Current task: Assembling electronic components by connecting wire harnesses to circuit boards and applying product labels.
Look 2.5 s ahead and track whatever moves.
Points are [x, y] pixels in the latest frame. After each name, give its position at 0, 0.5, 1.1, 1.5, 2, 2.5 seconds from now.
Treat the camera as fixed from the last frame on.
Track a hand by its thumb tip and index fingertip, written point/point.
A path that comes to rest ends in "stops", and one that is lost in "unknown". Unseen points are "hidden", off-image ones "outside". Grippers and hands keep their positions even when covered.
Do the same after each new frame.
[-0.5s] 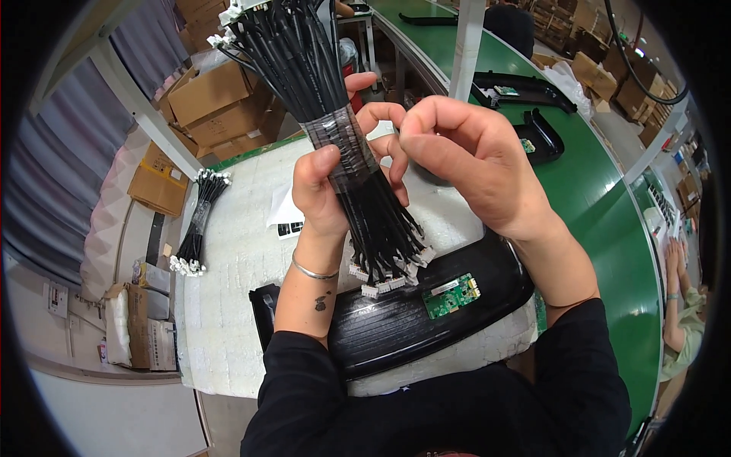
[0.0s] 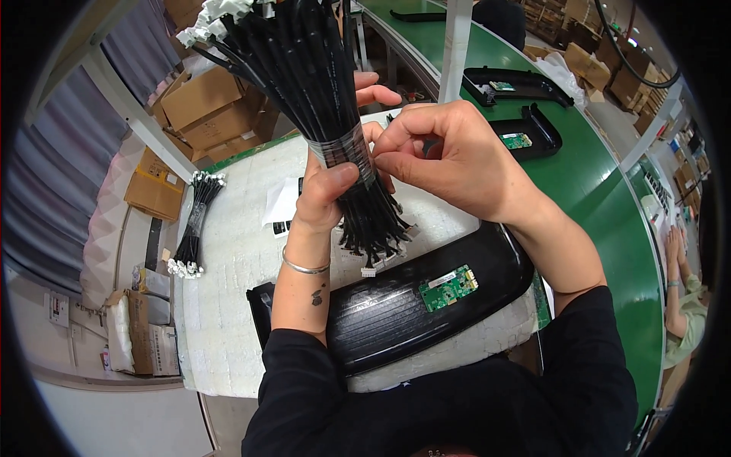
bundle of black wire harnesses with white connectors: [340, 151] [364, 139] [407, 149] [431, 158] [437, 164] [463, 160]
clear plastic wrap strip: [345, 154] [372, 139] [423, 135] [445, 134] [490, 110] [612, 141]
left hand: [353, 166]/[366, 73] [366, 169]/[392, 91] [388, 160]/[383, 139] [410, 162]/[407, 122] [388, 150]/[390, 119] [424, 160]/[428, 136]
right hand: [387, 160]/[384, 162] [406, 128]/[396, 139] [371, 132]/[369, 116] [468, 80]/[461, 80] [546, 58]/[555, 69] unknown

